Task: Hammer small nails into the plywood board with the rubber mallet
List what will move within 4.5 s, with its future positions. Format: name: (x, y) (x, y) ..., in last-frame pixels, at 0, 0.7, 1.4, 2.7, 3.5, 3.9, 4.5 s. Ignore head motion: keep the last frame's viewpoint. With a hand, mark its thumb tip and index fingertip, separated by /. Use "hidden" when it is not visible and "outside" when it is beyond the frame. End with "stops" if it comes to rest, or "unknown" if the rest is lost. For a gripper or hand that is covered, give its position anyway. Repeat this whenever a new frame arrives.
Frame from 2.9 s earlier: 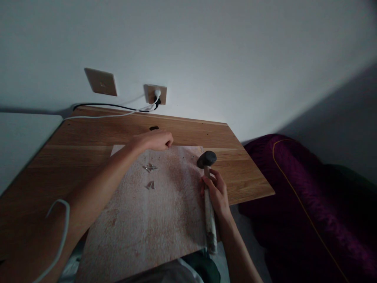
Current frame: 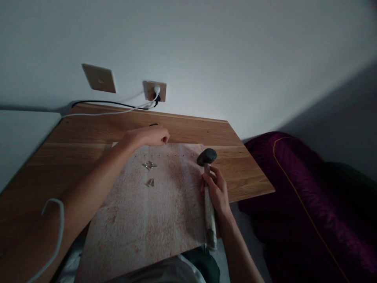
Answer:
left hand: (160, 142)/(163, 147) (170, 144)/(173, 149) (164, 145)/(167, 149) (171, 143)/(173, 148) (168, 145)/(169, 149) (165, 145)/(167, 149) (170, 144)/(172, 148)

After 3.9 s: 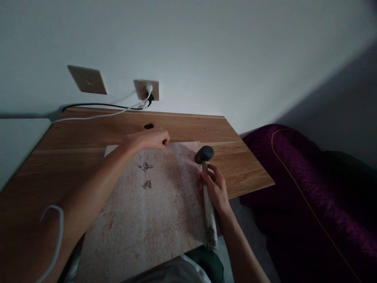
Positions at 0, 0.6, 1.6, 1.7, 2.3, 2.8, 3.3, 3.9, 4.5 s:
left hand: (161, 145)/(163, 149) (166, 144)/(168, 148) (164, 143)/(167, 147) (166, 143)/(168, 147) (161, 146)/(164, 148) (163, 150)/(163, 148) (171, 146)/(169, 145) (171, 144)/(167, 145) (170, 142)/(168, 144)

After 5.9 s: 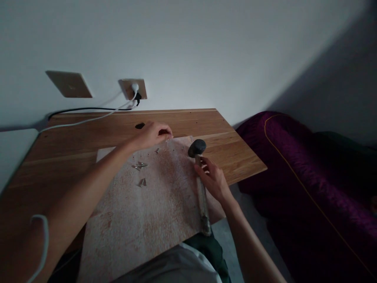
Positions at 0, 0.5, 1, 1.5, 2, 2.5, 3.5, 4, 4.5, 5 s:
left hand: (172, 137)/(170, 138) (231, 155)/(225, 159) (246, 165)/(236, 168) (256, 167)/(244, 169) (256, 179)/(251, 173) (243, 183)/(245, 186) (212, 188)/(218, 185) (221, 185)/(220, 186) (235, 182)/(233, 184) (243, 190)/(240, 190)
right hand: (195, 165)/(195, 162) (228, 174)/(233, 157) (231, 172)/(232, 162) (241, 172)/(238, 169) (250, 180)/(247, 179) (231, 195)/(230, 199) (240, 197)/(234, 197) (216, 204)/(215, 205) unknown

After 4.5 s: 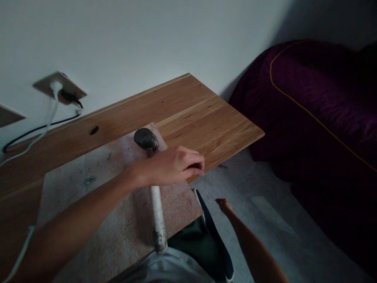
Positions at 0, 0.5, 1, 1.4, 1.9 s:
left hand: (201, 174)/(198, 178) (215, 182)/(210, 183) (216, 183)/(214, 187) (220, 184)/(212, 190) (159, 175)/(167, 167)

